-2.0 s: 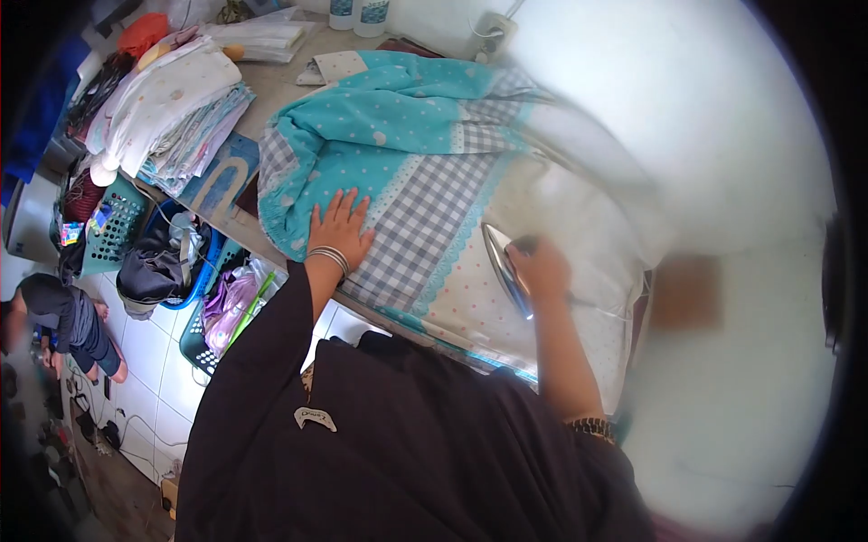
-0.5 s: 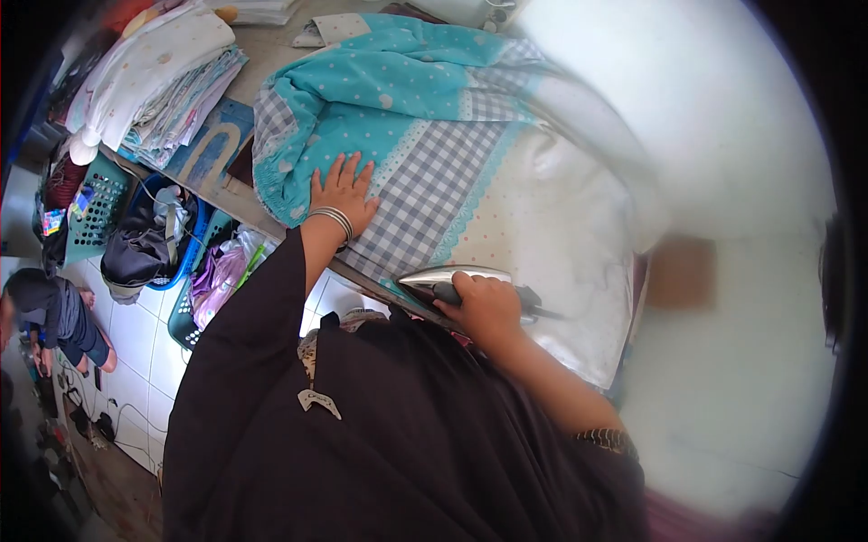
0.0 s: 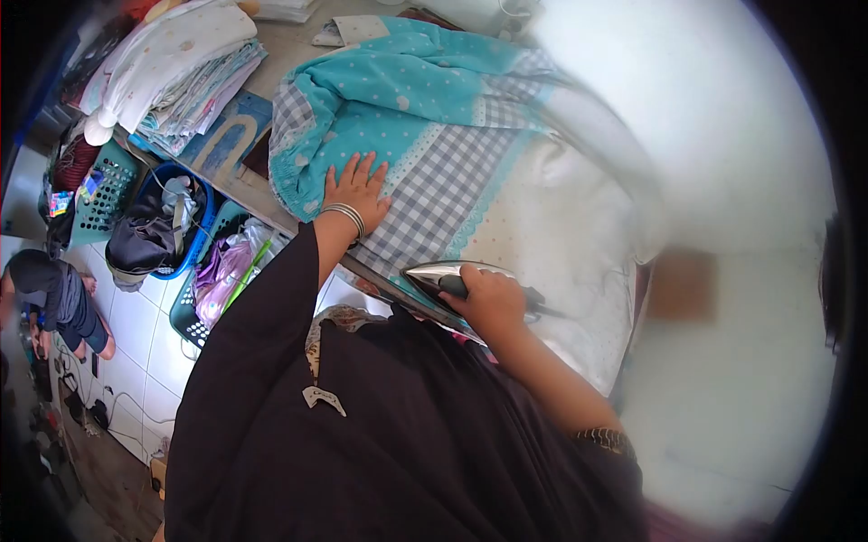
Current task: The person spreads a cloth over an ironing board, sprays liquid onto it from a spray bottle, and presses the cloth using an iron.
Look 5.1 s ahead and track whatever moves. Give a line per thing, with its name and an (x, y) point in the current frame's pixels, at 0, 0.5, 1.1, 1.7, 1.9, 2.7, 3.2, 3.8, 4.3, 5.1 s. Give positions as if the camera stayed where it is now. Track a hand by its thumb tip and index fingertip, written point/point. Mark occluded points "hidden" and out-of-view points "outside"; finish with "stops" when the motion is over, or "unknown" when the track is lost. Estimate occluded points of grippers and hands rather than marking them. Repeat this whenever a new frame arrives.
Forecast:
silver clothes iron: (462, 286) (521, 277) (487, 288) (476, 291) (502, 316) (584, 314) (606, 348) (628, 369) (617, 353) (579, 303)
left hand: (383, 198)/(380, 164) (383, 200)/(382, 165) (383, 199)/(383, 164) (365, 231)/(366, 202) (366, 232)/(368, 203) unknown
right hand: (447, 296)/(469, 283) (517, 266)/(535, 261) (474, 298)/(493, 289) (459, 304)/(475, 287) (494, 329)/(506, 311) (587, 304)/(600, 300) (607, 342)/(619, 336) (634, 359)/(640, 359) (618, 349)/(626, 345) (579, 299)/(590, 295)

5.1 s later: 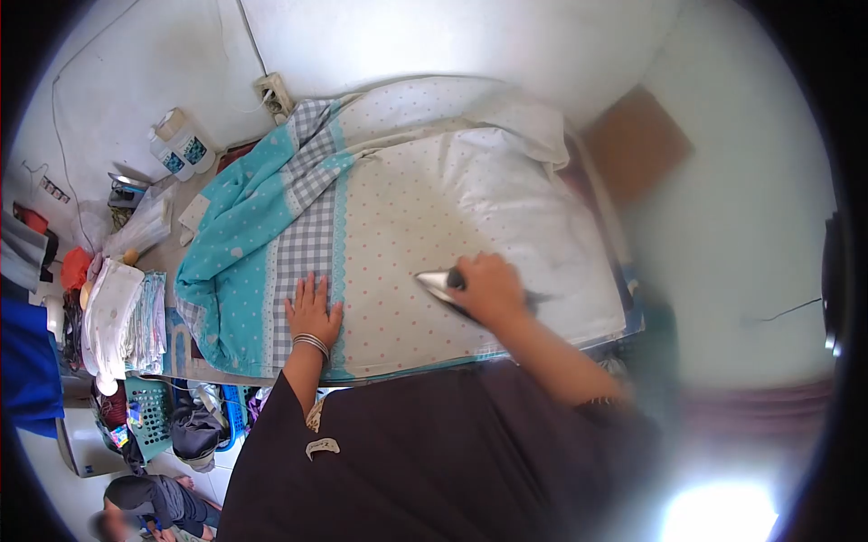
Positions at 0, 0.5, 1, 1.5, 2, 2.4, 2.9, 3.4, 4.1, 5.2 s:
silver clothes iron: (460, 291) (508, 267) (517, 262) (546, 250) (584, 236) (572, 245) (402, 240) (366, 280) (355, 284) (421, 228)
right hand: (455, 289)/(466, 273) (509, 257)/(527, 245) (518, 246)/(536, 237) (543, 233)/(563, 226) (581, 218)/(603, 211) (565, 232)/(582, 218) (398, 235)/(411, 224) (369, 298)/(379, 274) (353, 297)/(363, 274) (415, 220)/(436, 207)

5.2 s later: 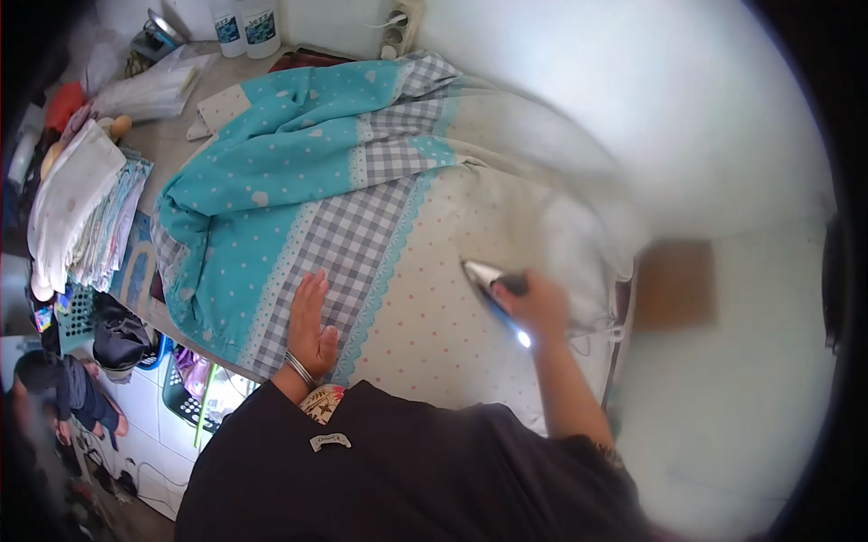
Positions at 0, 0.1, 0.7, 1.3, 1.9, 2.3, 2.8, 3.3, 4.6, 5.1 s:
silver clothes iron: (502, 298) (514, 272) (483, 236) (511, 367) (583, 259) (577, 248) (554, 324) (602, 284) (613, 296) (593, 258)
left hand: (335, 326)/(325, 282) (336, 324)/(325, 282) (339, 325)/(328, 281) (392, 312)/(388, 272) (453, 291)/(459, 250) stops
right hand: (501, 287)/(527, 286) (516, 258)/(537, 259) (479, 230)/(500, 222) (506, 372)/(529, 368) (585, 253)/(596, 250) (578, 240)/(589, 239) (552, 329)/(566, 328) (606, 281)/(613, 279) (627, 277)/(638, 283) (597, 249)/(606, 251)

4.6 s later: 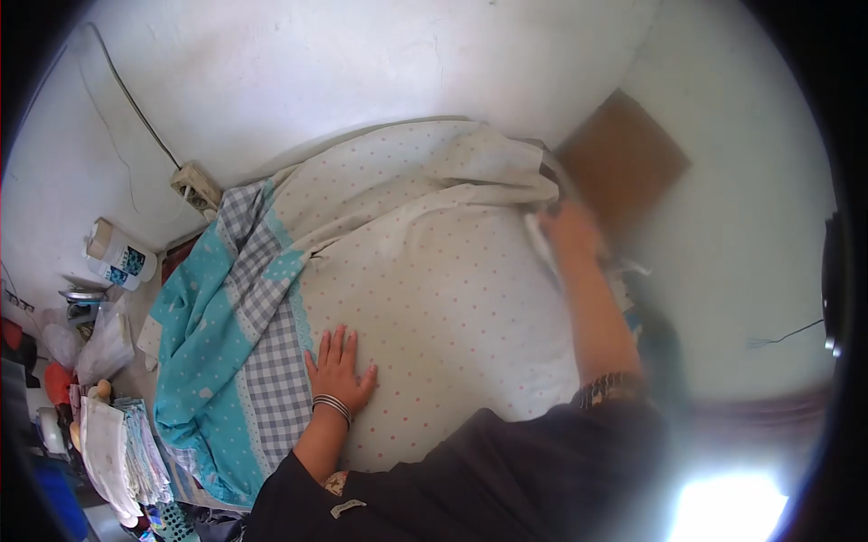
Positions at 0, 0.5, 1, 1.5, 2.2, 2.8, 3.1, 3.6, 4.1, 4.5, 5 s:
silver clothes iron: (545, 244) (485, 234) (546, 209) (523, 348) (582, 304) (522, 427) (331, 474) (213, 480) (214, 495) (200, 475) (199, 474)
teal and cream patterned sheet: (349, 301) (349, 301) (349, 301) (349, 301) (349, 301) (349, 301) (322, 329) (311, 318) (310, 331) (306, 329) (298, 323)
left hand: (370, 370)/(350, 335) (371, 370)/(351, 335) (371, 369)/(351, 335) (371, 370)/(350, 335) (378, 398)/(353, 371) (304, 492)/(277, 482) (202, 475)/(185, 474) (184, 485)/(181, 478) (191, 496)/(179, 490) (190, 500)/(177, 492) (196, 509)/(183, 495)
right hand: (543, 215)/(563, 208) (479, 225)/(495, 214) (539, 196)/(553, 185) (524, 347)/(540, 332) (583, 302)/(588, 281) (525, 422)/(524, 399) (323, 470)/(313, 449) (199, 473)/(196, 455) (216, 499)/(210, 481) (204, 477)/(191, 462) (200, 472)/(189, 457)

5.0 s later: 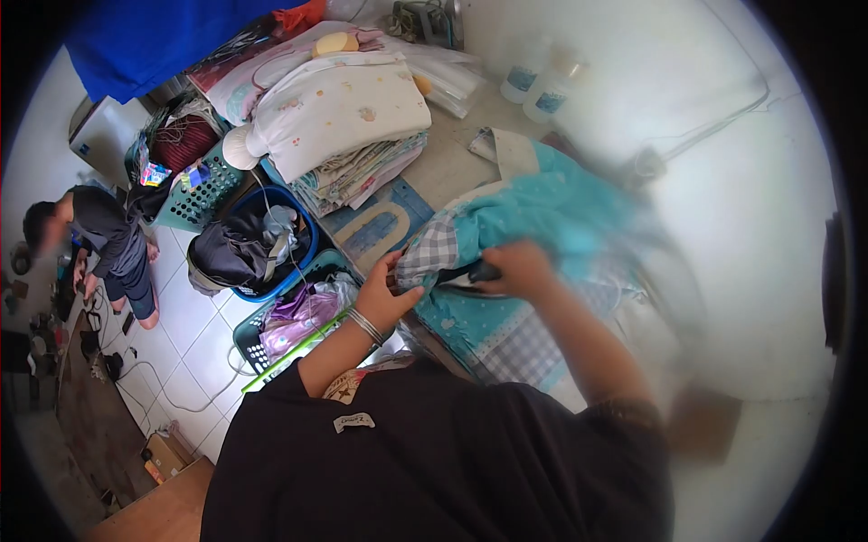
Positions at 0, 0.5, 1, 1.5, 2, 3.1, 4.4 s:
silver clothes iron: (475, 279) (484, 323) (478, 328) (604, 415) (590, 343) (542, 226) (544, 239)
teal and cream patterned sheet: (576, 291) (578, 302) (566, 304) (564, 309) (566, 278) (590, 260) (585, 285)
left hand: (422, 289)/(402, 255) (412, 294)/(399, 273) (413, 293)/(399, 269) (442, 302)/(424, 274) (492, 201)/(459, 202) (670, 93)/(646, 74) (532, 188)/(540, 157)
right hand: (484, 282)/(496, 264) (486, 329)/(505, 315) (481, 331)/(497, 319) (611, 405)/(623, 403) (594, 339)/(610, 333) (538, 230)/(553, 219) (539, 232)/(550, 215)

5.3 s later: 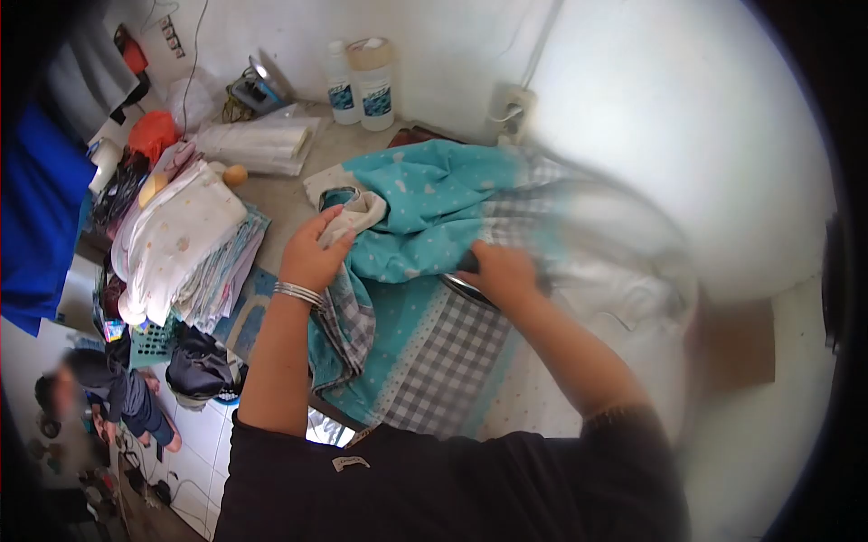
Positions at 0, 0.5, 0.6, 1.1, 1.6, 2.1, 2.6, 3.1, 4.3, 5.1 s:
silver clothes iron: (469, 282) (481, 241) (450, 253) (510, 251) (531, 308) (555, 401) (581, 398) (585, 389) (717, 337) (716, 299)
teal and cream patterned sheet: (515, 318) (515, 281) (514, 280) (509, 291) (505, 279) (507, 290) stops
left hand: (349, 236)/(338, 210) (343, 195)/(339, 173) (347, 196)/(334, 168) (323, 164)/(313, 124) (372, 272)/(350, 223) (435, 342)/(419, 308) unknown
right hand: (465, 273)/(480, 258) (421, 215)/(429, 204) (427, 246)/(439, 237) (506, 250)/(521, 237) (532, 307)/(544, 297) (555, 406)/(568, 395) (581, 403)/(595, 391) (590, 391)/(600, 378) (729, 341)/(730, 335) (717, 311)/(720, 308)

